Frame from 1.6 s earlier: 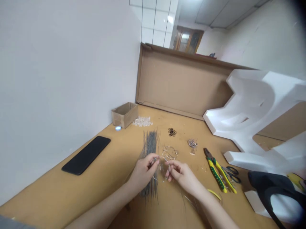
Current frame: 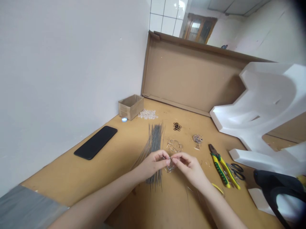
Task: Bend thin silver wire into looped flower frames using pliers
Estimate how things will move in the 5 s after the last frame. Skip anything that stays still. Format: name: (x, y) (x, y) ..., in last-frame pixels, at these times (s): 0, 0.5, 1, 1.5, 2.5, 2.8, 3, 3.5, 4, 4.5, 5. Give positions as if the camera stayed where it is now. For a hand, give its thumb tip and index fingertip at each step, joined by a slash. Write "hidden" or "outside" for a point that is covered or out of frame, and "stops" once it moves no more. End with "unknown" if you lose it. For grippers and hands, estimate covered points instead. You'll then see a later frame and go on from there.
round silver wire flower frame: (170, 164) (168, 158) (174, 156) (170, 159) (168, 164) (169, 163) (169, 164) (168, 165) (169, 166) (168, 160) (162, 149)
left hand: (171, 161)/(169, 163) (169, 156)/(166, 158) (170, 166)/(177, 158) (166, 154)/(168, 152) (163, 156)/(168, 155) (164, 156)/(167, 156) (164, 157)/(167, 157) (164, 158)/(167, 158) (165, 158)/(167, 159) (163, 153)/(163, 152) (157, 144)/(157, 143)
right hand: (173, 160)/(171, 161) (174, 159)/(173, 154) (173, 157)/(171, 150) (175, 156)/(171, 153) (173, 162)/(166, 155) (175, 161)/(169, 154) (176, 162)/(168, 154) (174, 160)/(170, 156) (176, 159)/(173, 166) (195, 168)/(193, 169) (186, 170)/(183, 170)

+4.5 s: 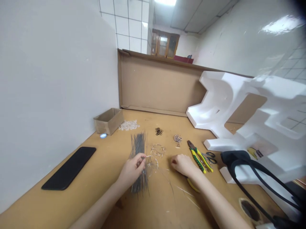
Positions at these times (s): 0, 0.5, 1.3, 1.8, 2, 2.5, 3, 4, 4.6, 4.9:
round silver wire flower frame: (152, 164) (144, 155) (142, 155) (139, 153) (137, 152) (123, 153) (118, 154) stops
yellow-handled needle-nose pliers: (191, 184) (191, 184) (191, 184) (191, 184) (191, 184) (191, 184) (191, 184) (191, 184) (187, 175) (186, 167)
short thin silver wire piece: (164, 170) (164, 170) (164, 170) (164, 170) (164, 170) (164, 170) (165, 169) (166, 168) (164, 168) (160, 163)
left hand: (144, 159)/(146, 158) (137, 152)/(139, 150) (136, 151)/(137, 151) (133, 149)/(134, 149) (131, 148)/(132, 148) (117, 148)/(119, 149) (112, 151)/(111, 151) (161, 178)/(161, 180) (160, 172)/(163, 173) (161, 164)/(162, 166)
right hand: (176, 163)/(174, 165) (168, 168)/(167, 169) (170, 163)/(169, 164) (169, 165)/(168, 168) (169, 166)/(169, 171) (168, 171)/(167, 172) (164, 170)/(163, 170) (170, 165)/(169, 168) (194, 185)/(187, 172) (188, 170)/(186, 169)

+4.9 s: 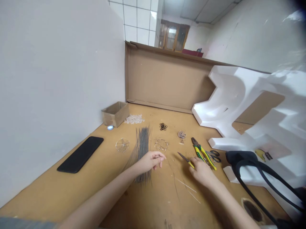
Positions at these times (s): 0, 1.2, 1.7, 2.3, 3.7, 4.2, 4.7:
yellow-handled needle-nose pliers: (189, 163) (172, 162) (170, 160) (164, 151) (168, 165) stops
short thin silver wire piece: (163, 157) (159, 156) (152, 168) (150, 155) (160, 156) stops
left hand: (164, 158)/(166, 160) (159, 160)/(162, 160) (160, 157)/(162, 159) (154, 148)/(156, 151) (159, 156)/(161, 161) (158, 157)/(159, 164) (158, 157)/(159, 163)
right hand: (191, 166)/(189, 165) (169, 164)/(172, 171) (170, 162)/(170, 166) (166, 153)/(168, 153) (170, 165)/(167, 171) stops

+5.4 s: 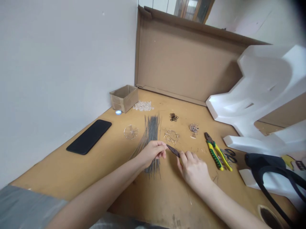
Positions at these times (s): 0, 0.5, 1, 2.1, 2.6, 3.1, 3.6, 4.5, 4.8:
yellow-handled needle-nose pliers: (179, 155) (181, 156) (185, 156) (184, 158) (184, 158) stops
short thin silver wire piece: (166, 146) (167, 147) (170, 146) (163, 155) (166, 153) (169, 149) (170, 149) (174, 151) (176, 156)
left hand: (168, 147)/(168, 151) (169, 147)/(169, 152) (169, 146)/(171, 148) (171, 147)/(172, 151) (171, 149)/(172, 151) (171, 150)/(172, 152) (171, 151)/(172, 154) (171, 145)/(171, 146) (177, 155)/(175, 157)
right hand: (180, 158)/(181, 155) (180, 158)/(179, 151) (183, 158)/(181, 153) (184, 160)/(182, 155) (183, 159)/(180, 156) (183, 161)/(180, 157) (180, 161)/(177, 167) (180, 158)/(179, 163) (179, 159)/(177, 163)

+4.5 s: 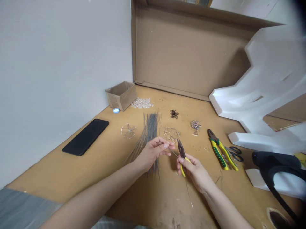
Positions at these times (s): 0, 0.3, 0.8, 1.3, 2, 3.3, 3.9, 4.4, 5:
yellow-handled needle-nose pliers: (183, 158) (182, 160) (184, 169) (184, 172) (181, 163) stops
short thin silver wire piece: (172, 151) (175, 156) (166, 150) (166, 155) (172, 151) (167, 144) (167, 144) (167, 144) (164, 144)
left hand: (169, 145)/(169, 145) (176, 155)/(174, 157) (167, 144)/(163, 146) (168, 148)/(164, 149) (166, 153)/(165, 157) (166, 145)/(165, 148) (168, 144)/(166, 146) (168, 144)/(166, 147) (165, 142)/(163, 144)
right hand: (179, 158)/(178, 163) (179, 160)/(177, 164) (185, 164)/(180, 173) (184, 169)/(180, 179) (182, 157)/(179, 154) (171, 145)/(169, 149) (170, 145)/(169, 149) (169, 146)/(167, 149) (189, 173)/(180, 158)

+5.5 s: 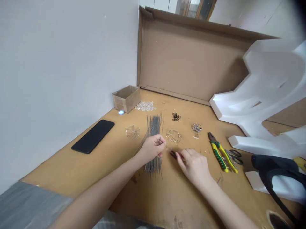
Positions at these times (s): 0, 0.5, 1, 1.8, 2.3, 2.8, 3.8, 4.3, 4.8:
yellow-handled needle-nose pliers: (175, 156) hidden hidden hidden (182, 163) stops
short thin silver wire piece: (165, 145) (170, 146) (169, 146) (168, 145) (172, 144) (164, 144) (168, 151) (170, 153) hidden
left hand: (167, 144)/(165, 145) (170, 145)/(168, 149) (168, 145)/(169, 148) (169, 142)/(169, 145) (171, 144)/(170, 145) (166, 140)/(164, 142) (172, 148)/(171, 149) (171, 151)/(169, 155) (176, 160)/(176, 164)
right hand: (178, 155)/(180, 157) (172, 149)/(172, 153) (171, 150)/(171, 152) (170, 149)/(169, 149) (174, 146)/(174, 150) unknown

